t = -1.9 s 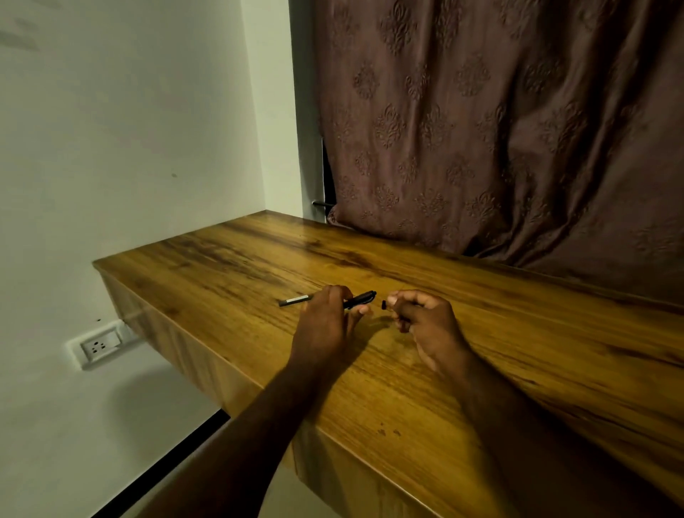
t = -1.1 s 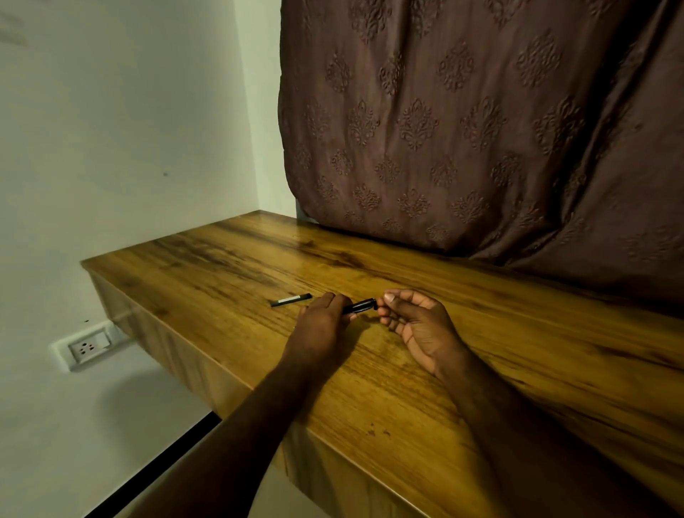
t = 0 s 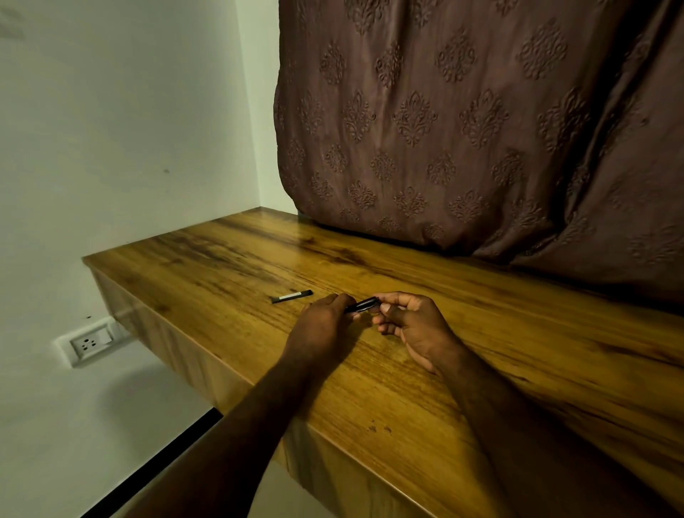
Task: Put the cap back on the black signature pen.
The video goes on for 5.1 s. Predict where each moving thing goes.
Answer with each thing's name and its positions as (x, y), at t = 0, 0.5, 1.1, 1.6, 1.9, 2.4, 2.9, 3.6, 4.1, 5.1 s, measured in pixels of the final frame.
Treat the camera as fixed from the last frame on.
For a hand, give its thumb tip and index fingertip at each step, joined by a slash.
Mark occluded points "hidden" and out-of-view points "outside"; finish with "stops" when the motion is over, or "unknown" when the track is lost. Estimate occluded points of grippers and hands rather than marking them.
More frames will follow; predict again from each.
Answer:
right hand: (380, 308)/(371, 299) (411, 296)/(402, 279) (391, 300)/(379, 284) (413, 298)/(408, 299) (386, 312)/(384, 308) (393, 309)/(388, 314) (399, 296)/(396, 295) (384, 303)/(379, 298) stops

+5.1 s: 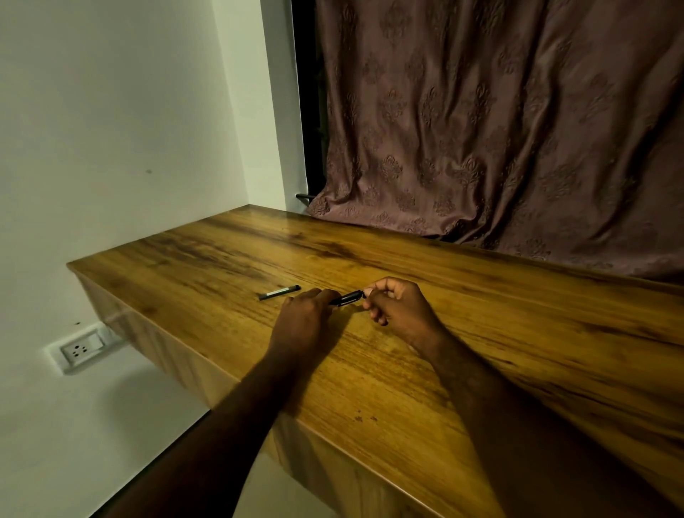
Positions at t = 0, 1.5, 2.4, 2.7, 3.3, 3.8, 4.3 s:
left hand: (353, 306)/(343, 303) (334, 302)/(335, 290) (348, 307)/(341, 298) (346, 307)/(343, 298) (352, 304)/(346, 300) (341, 309)/(346, 296) (348, 309)/(348, 292)
right hand: (367, 291)/(363, 294) (376, 293)/(366, 289) (380, 296)/(375, 290) (380, 296)/(375, 290) (375, 296)/(374, 289) (373, 295)/(370, 296) (360, 288)/(362, 296)

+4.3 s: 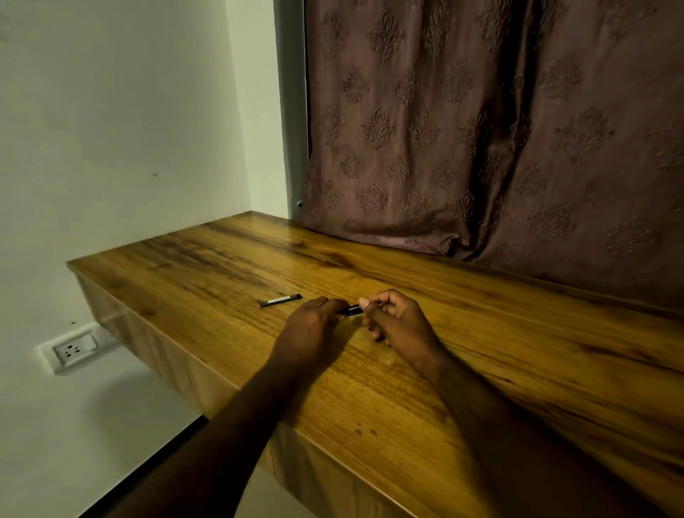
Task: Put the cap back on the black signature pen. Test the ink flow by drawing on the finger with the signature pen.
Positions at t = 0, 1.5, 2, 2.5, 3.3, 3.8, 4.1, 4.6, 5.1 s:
black signature pen: (344, 312) (402, 292) (403, 289) (404, 287) (403, 279) (393, 281) (402, 280) (395, 285) (395, 277)
left hand: (350, 320)/(351, 304) (344, 332)/(350, 326) (336, 334)/(349, 322) (349, 333)/(355, 326) (347, 332)/(354, 325) (348, 333)/(355, 324) (348, 332)/(355, 323) (342, 337)/(355, 329) (348, 335)/(357, 325)
right hand: (363, 300)/(364, 308) (399, 284)/(432, 253) unknown

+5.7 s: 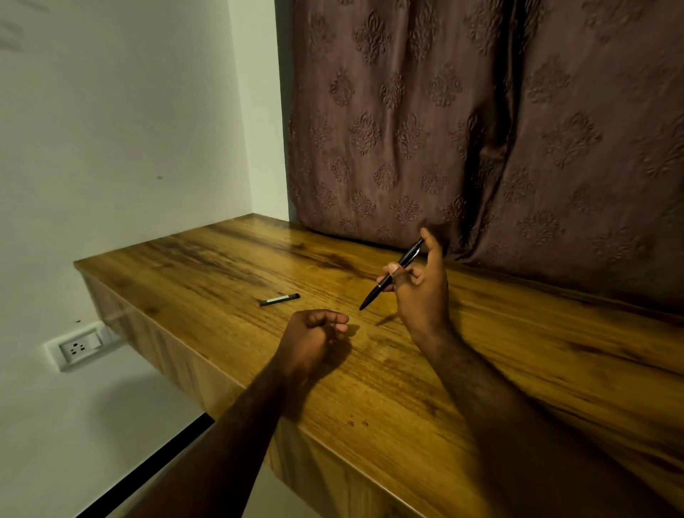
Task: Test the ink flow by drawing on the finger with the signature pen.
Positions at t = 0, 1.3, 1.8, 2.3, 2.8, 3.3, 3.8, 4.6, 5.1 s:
left hand: (346, 333)/(354, 327) (343, 334)/(353, 325) (344, 333)/(351, 324) (343, 333)/(352, 324) (341, 334)/(351, 328) (342, 334)/(353, 331) (336, 332)/(361, 352) (333, 333)/(356, 350) (335, 332)/(349, 325)
right hand: (393, 265)/(421, 230) (390, 264)/(415, 230) (387, 266)/(408, 234) (389, 266)/(411, 233) (386, 266)/(408, 231) (388, 264)/(410, 232) (391, 263)/(415, 231) (385, 264)/(406, 229) (383, 263)/(406, 228)

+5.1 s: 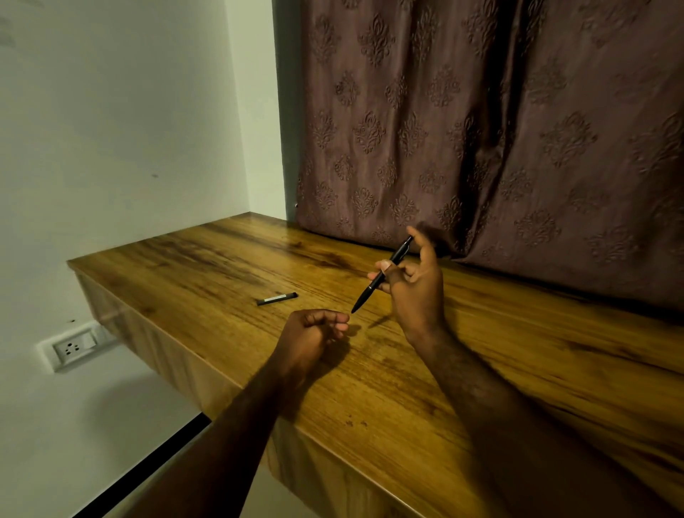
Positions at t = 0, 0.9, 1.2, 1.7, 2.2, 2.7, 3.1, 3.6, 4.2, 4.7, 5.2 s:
black signature pen: (383, 274) (382, 278) (382, 279) (394, 272) (406, 264) (396, 266) stops
right hand: (381, 261)/(404, 226) (384, 265)/(403, 232) (385, 265)/(403, 233) (400, 256)/(395, 242) (437, 222)/(415, 247) (423, 223)/(402, 250) (428, 221)/(407, 249) (423, 225)/(403, 252) (424, 225)/(400, 251) (422, 223)/(399, 252) (428, 225)/(404, 251)

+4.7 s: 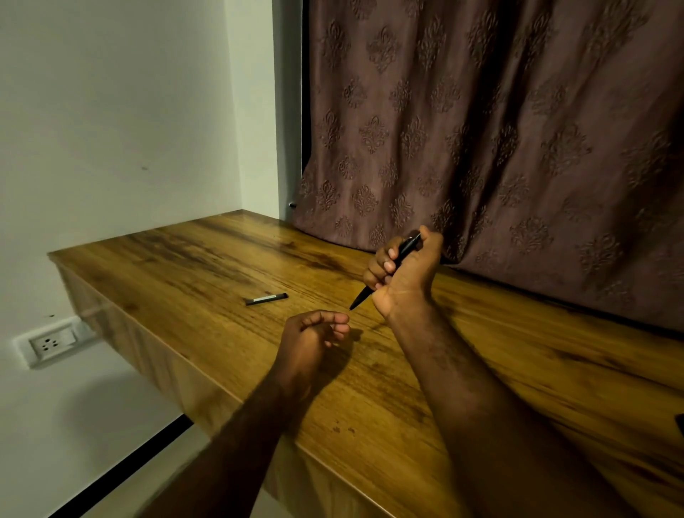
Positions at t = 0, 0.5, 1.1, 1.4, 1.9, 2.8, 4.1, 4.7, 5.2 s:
black signature pen: (387, 271) (390, 270) (393, 272) (390, 271) (384, 280) (389, 279) (385, 281) (375, 286) (302, 305)
left hand: (335, 330)/(349, 322) (334, 330)/(349, 322) (335, 331)/(350, 320) (334, 332)/(349, 321) (331, 331)/(342, 319) (296, 287)/(339, 314) (308, 289)/(349, 322) (338, 312)/(347, 327) (261, 311)/(264, 314)
right hand: (417, 227)/(392, 255) (423, 229)/(398, 254) (427, 231)/(403, 255) (419, 225)/(398, 255) (401, 231)/(386, 263) (425, 230)/(392, 263) (415, 241)/(393, 270) (412, 243)/(377, 272) (333, 296)/(336, 299)

